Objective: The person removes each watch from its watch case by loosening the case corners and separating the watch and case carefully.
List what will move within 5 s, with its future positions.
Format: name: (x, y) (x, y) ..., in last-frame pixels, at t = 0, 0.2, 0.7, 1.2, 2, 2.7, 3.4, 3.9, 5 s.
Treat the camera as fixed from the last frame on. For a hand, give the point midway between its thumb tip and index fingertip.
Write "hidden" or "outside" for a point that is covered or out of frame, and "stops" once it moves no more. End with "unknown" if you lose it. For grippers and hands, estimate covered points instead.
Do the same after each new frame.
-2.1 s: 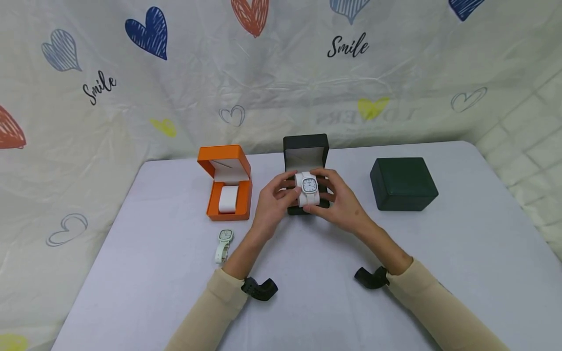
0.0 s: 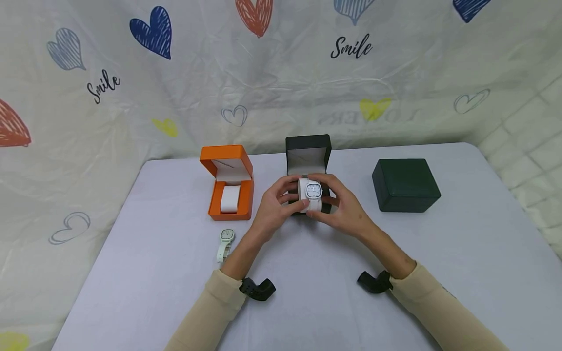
white watch cushion: (307, 195) (307, 196) (307, 196) (307, 197) (308, 198) (308, 199) (307, 199) (302, 197) (299, 207)

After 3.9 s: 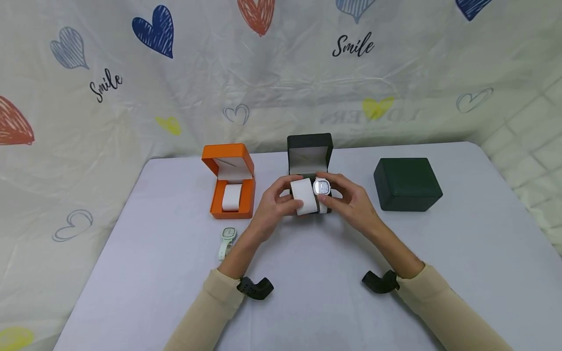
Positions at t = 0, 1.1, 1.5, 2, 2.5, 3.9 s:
white wristwatch: (322, 190) (321, 194) (319, 194) (318, 194) (316, 197) (316, 205)
white watch cushion: (304, 196) (300, 205) (299, 207) (299, 207) (299, 211) (300, 223)
left hand: (309, 190) (315, 196) (314, 196) (321, 195) (321, 196) (322, 207)
right hand: (326, 187) (324, 191) (324, 190) (325, 190) (325, 191) (328, 202)

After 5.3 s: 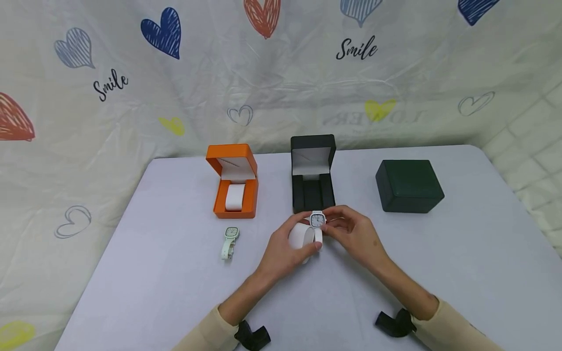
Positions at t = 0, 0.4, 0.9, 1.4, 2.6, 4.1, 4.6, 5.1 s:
white wristwatch: (318, 224) (318, 230) (318, 235) (318, 237) stops
white watch cushion: (302, 240) (302, 246) (303, 250) (303, 251) (303, 252) (294, 233) (301, 224) (305, 217)
left hand: (323, 228) (324, 235) (325, 240) (325, 243) (324, 245) (306, 212) (307, 205) (311, 201)
right hand: (329, 222) (330, 229) (330, 234) (331, 236) (330, 239) (333, 225) (322, 222) (322, 220)

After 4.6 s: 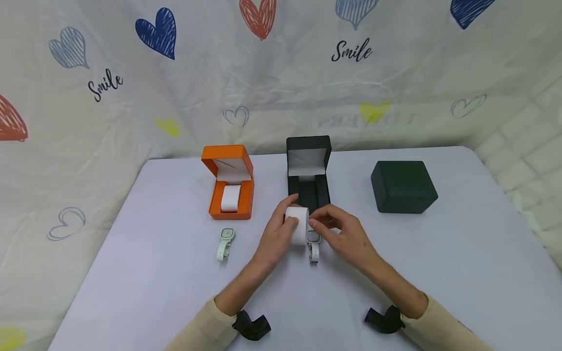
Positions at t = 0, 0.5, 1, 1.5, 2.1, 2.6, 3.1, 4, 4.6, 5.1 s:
white watch cushion: (297, 225) (301, 218) (304, 210) (309, 204) (309, 198) (309, 194) stops
left hand: (303, 206) (307, 201) (306, 200) (309, 200) (312, 198) (310, 193) (310, 192) stops
right hand: (317, 222) (317, 221) (321, 215) (326, 208) (326, 200) (325, 193) (324, 189) stops

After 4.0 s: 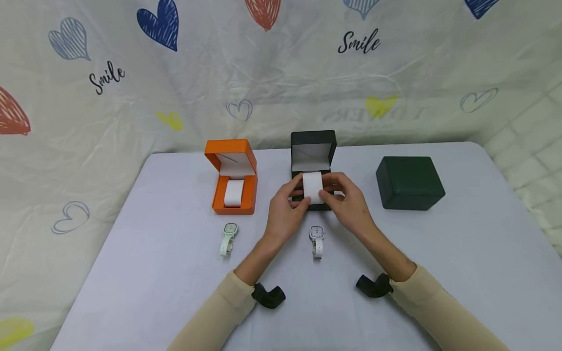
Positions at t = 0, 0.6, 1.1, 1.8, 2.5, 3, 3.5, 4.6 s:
right hand: (328, 185) (328, 183) (328, 183) (328, 185) (327, 187) (327, 189) (327, 190) (352, 182)

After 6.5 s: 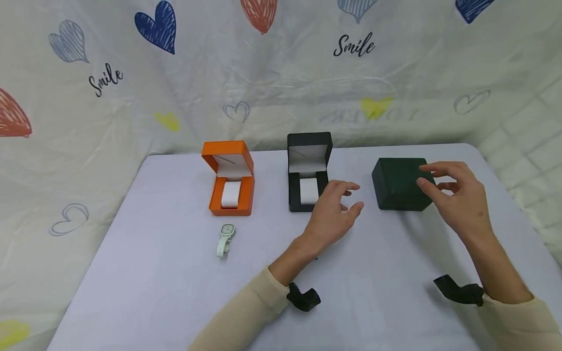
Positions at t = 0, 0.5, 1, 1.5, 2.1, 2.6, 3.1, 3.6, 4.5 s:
left hand: (369, 197) (376, 201) (383, 201) (389, 203) (392, 198) (394, 197) (396, 192) (394, 189) (397, 186)

